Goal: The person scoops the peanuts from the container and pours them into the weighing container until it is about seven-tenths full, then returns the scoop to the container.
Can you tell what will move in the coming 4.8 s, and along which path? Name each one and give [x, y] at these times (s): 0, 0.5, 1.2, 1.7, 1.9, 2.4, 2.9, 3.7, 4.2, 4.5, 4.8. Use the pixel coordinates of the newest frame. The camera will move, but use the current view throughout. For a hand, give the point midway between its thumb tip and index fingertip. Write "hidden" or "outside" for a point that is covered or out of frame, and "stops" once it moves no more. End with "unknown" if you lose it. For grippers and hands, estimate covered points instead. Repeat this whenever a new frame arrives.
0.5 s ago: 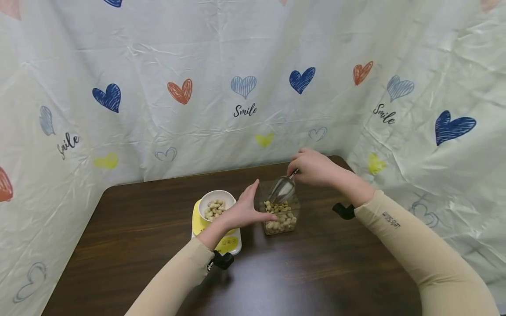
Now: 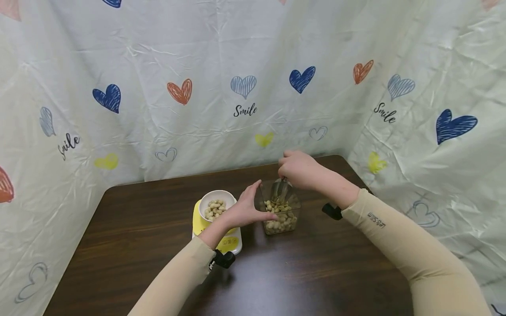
metal scoop: [280, 190] [279, 202] [279, 201] [280, 200] [280, 199] [280, 198] [280, 194] [280, 189] stops
scoopful of peanuts: hidden hidden [274, 207] [275, 206] [275, 206] [275, 206] [273, 203] [273, 199] [273, 196] stops
right hand: [291, 180] [290, 194] [292, 190] [294, 189] [294, 186] [295, 186] [295, 183] [297, 176] [298, 174] [300, 174] [301, 176]

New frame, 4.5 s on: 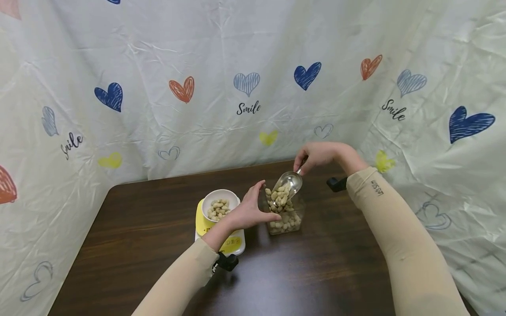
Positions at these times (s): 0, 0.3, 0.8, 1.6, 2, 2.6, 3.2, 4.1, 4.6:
metal scoop: [287, 187] [287, 188] [286, 185] [267, 180] [257, 179] [247, 184] [243, 186] [251, 180] [266, 175]
scoopful of peanuts: [279, 196] [281, 197] [278, 193] [257, 185] [249, 184] [239, 190] [228, 201] [223, 209] [223, 209]
right hand: [305, 173] [306, 175] [305, 175] [290, 173] [281, 173] [269, 176] [263, 177] [272, 171] [289, 166]

